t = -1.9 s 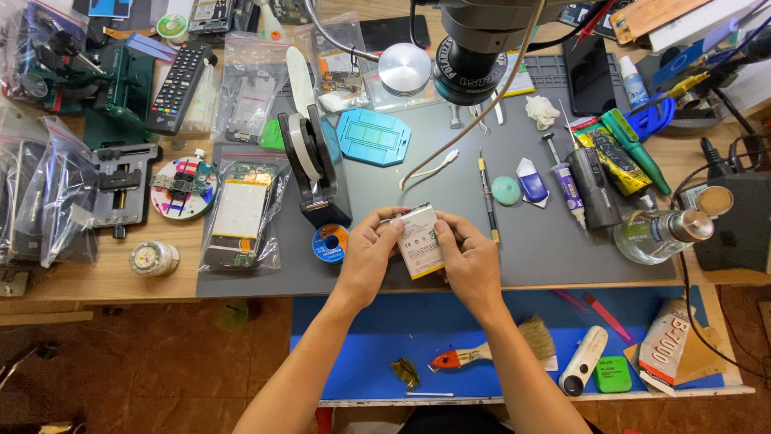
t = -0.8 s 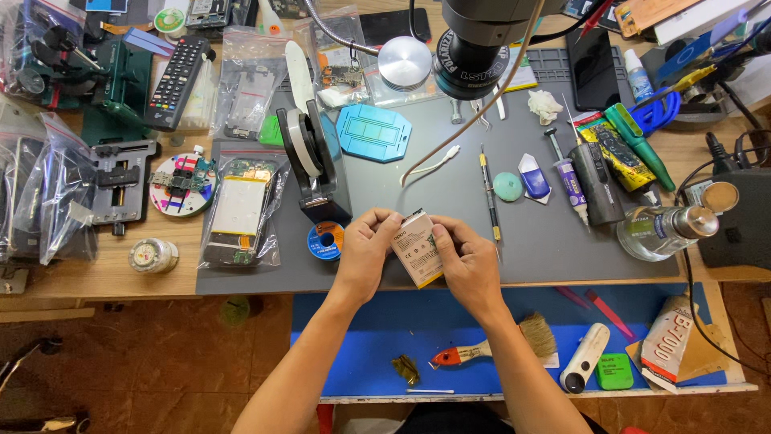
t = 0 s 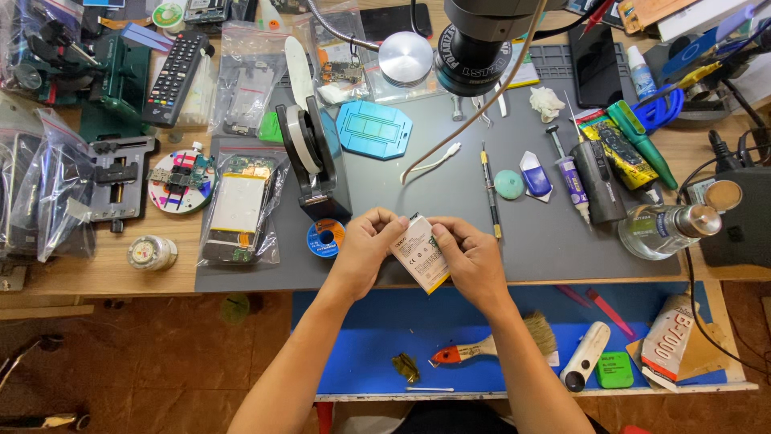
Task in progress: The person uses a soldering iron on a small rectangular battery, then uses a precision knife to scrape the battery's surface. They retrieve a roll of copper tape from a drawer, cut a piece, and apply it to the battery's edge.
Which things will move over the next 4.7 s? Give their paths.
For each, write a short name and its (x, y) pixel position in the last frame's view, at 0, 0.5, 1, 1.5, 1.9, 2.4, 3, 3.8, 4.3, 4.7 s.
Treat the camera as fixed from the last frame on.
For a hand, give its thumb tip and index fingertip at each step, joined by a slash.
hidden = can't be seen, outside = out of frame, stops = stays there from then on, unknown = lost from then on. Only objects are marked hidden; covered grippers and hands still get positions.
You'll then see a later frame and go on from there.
white rectangular phone battery: (423, 254) (422, 234) stops
white wooden tool drawer: hidden hidden hidden (143, 315) (132, 312) (152, 303) (121, 370) (115, 400) (129, 393) (112, 431)
left hand: (409, 219)/(405, 228) (415, 220)/(413, 224) (403, 237)/(400, 209) (135, 310)/(151, 296) (135, 292)/(154, 276) (120, 325)/(166, 301) outside/(27, 433) (148, 419)/(152, 413) (139, 403)/(147, 405) (135, 417)/(142, 417)
right hand: (436, 227)/(422, 223) (456, 219)/(442, 213) (457, 218)/(458, 212) (460, 220)/(461, 211) (340, 307)/(338, 301) (261, 343)/(261, 340) (231, 413)/(225, 391) outside outside outside

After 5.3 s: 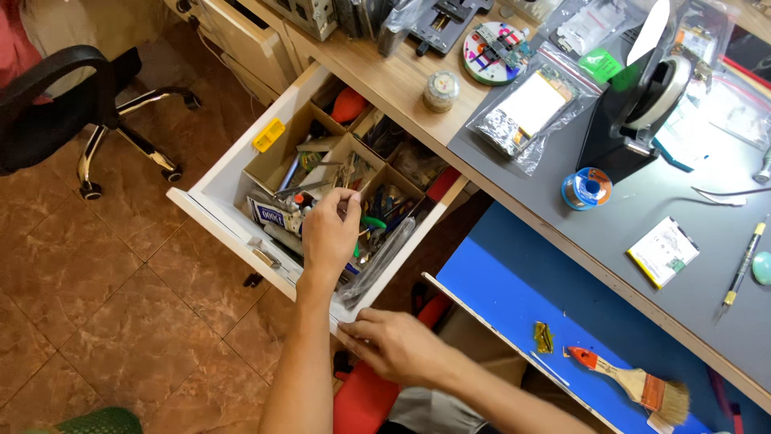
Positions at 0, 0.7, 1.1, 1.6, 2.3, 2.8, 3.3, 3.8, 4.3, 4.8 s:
white wooden tool drawer: (325, 205) (319, 200) (335, 181) (345, 163) (352, 126) stops
roll of copper-colored tape: hidden (378, 158) (269, 178) (302, 214) (449, 269) (543, 249) (620, 248) (629, 287) (649, 303) (661, 316)
left hand: (355, 196)/(358, 200) (346, 184)/(330, 169) (270, 179)/(254, 155) (296, 211)/(289, 197) (428, 250)/(445, 273) (527, 225)/(539, 258) (608, 259)/(623, 257) (627, 289)/(628, 293) (636, 271)/(614, 293) (648, 307)/(669, 292)
right hand: (342, 342)/(344, 340) (371, 187)/(367, 181) (297, 323)/(299, 290) (351, 249)/(352, 234) outside outside (756, 292)/(761, 296) (726, 280)/(732, 294) (747, 310)/(710, 286) (702, 325)/(668, 299)

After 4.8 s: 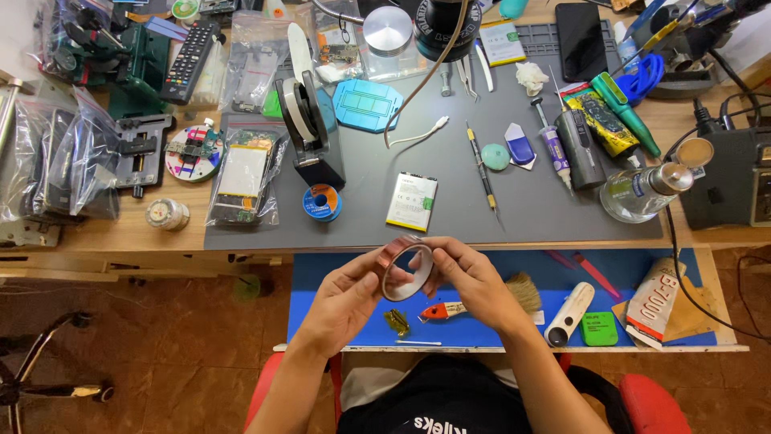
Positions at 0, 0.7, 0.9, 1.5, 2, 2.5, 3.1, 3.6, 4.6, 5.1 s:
roll of copper-colored tape: (405, 268) (402, 290) (401, 292) (425, 275) (419, 271) (420, 264) (417, 264) (408, 277) (426, 280) (424, 270)
left hand: (376, 276)/(393, 248) (382, 302)/(394, 288) (385, 302)/(397, 294) (411, 296)/(417, 292) (416, 285)/(408, 290) (424, 276)/(437, 267) (401, 279)/(417, 273) (377, 264)/(384, 282) (402, 285)/(418, 279) (411, 280)/(416, 273)
right hand: (438, 250)/(415, 244) (413, 287)/(405, 268) (415, 289)/(403, 270) (437, 274)/(429, 255) (430, 272)/(425, 249) (435, 274)/(430, 258) (459, 269)/(455, 270) (459, 279)/(474, 300) (460, 269)/(439, 271) (453, 257)/(435, 265)

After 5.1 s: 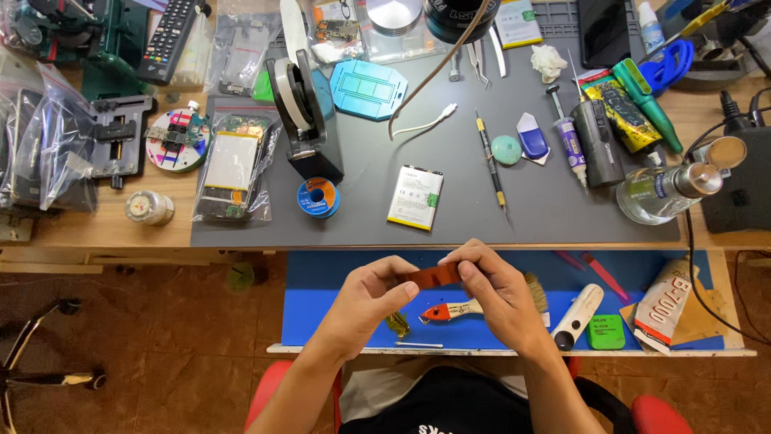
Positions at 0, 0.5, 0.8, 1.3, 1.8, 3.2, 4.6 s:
roll of copper-colored tape: (431, 276) (440, 245) (443, 245) (439, 257) (446, 260) (406, 276) (403, 267)
left hand: (417, 286)/(421, 278) (406, 263)/(409, 251) (403, 262)/(403, 252) (400, 275)/(401, 280) (401, 261)/(413, 238) (422, 297)/(430, 284) (414, 287)/(422, 264)
right hand: (464, 264)/(443, 270) (437, 278)/(433, 261) (439, 283)/(433, 265) (437, 288)/(436, 274) (465, 279)/(456, 270) (438, 278)/(432, 262) (444, 274)/(434, 254)

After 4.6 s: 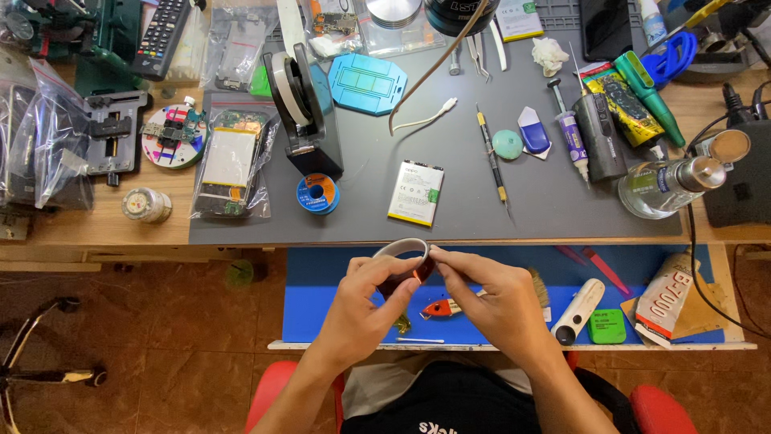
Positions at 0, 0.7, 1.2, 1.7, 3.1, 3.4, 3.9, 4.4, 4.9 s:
roll of copper-colored tape: (402, 265) (396, 258) (421, 284) (428, 263) (411, 273) (411, 280) (412, 292) (412, 285) (410, 281)
black and gold precision knife: (492, 157) (492, 157) (492, 157) (492, 157) (492, 157) (492, 157) (487, 154) (513, 176) (478, 305)
left hand: (414, 285)/(422, 262) (420, 286)/(423, 264) (385, 283)/(405, 283) (396, 266)/(401, 253) (375, 261)/(380, 262) (382, 263)/(386, 264) (402, 274)/(405, 272) (392, 262)/(393, 264) (386, 260)/(387, 261)
right hand: (443, 272)/(434, 252) (431, 273)/(428, 262) (451, 280)/(433, 253) (444, 283)/(435, 283) (416, 299)/(411, 281) (431, 284)/(428, 267) (506, 190)/(505, 172) (526, 210)/(525, 194) (437, 285)/(437, 276)

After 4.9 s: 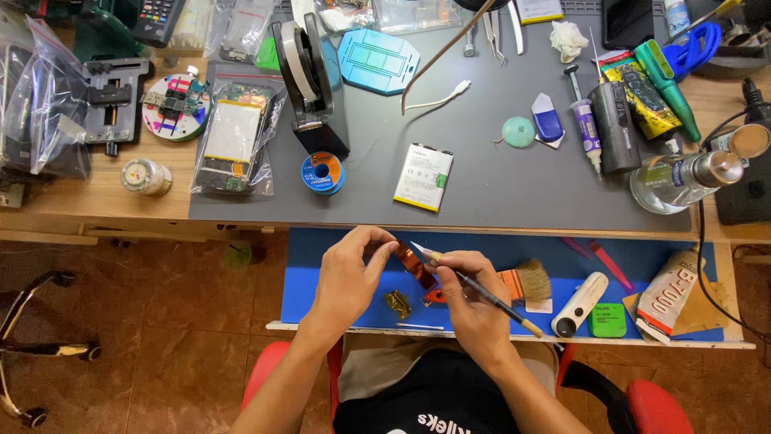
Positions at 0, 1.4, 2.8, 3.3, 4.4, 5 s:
black and gold precision knife: (484, 293) (460, 323) (463, 324) (466, 317) (469, 314) (490, 308)
right hand: (443, 271)/(444, 262) (428, 293)/(426, 291) (425, 295)/(428, 292) (424, 292)/(432, 293) (430, 285)/(435, 284) (470, 264)/(458, 252)

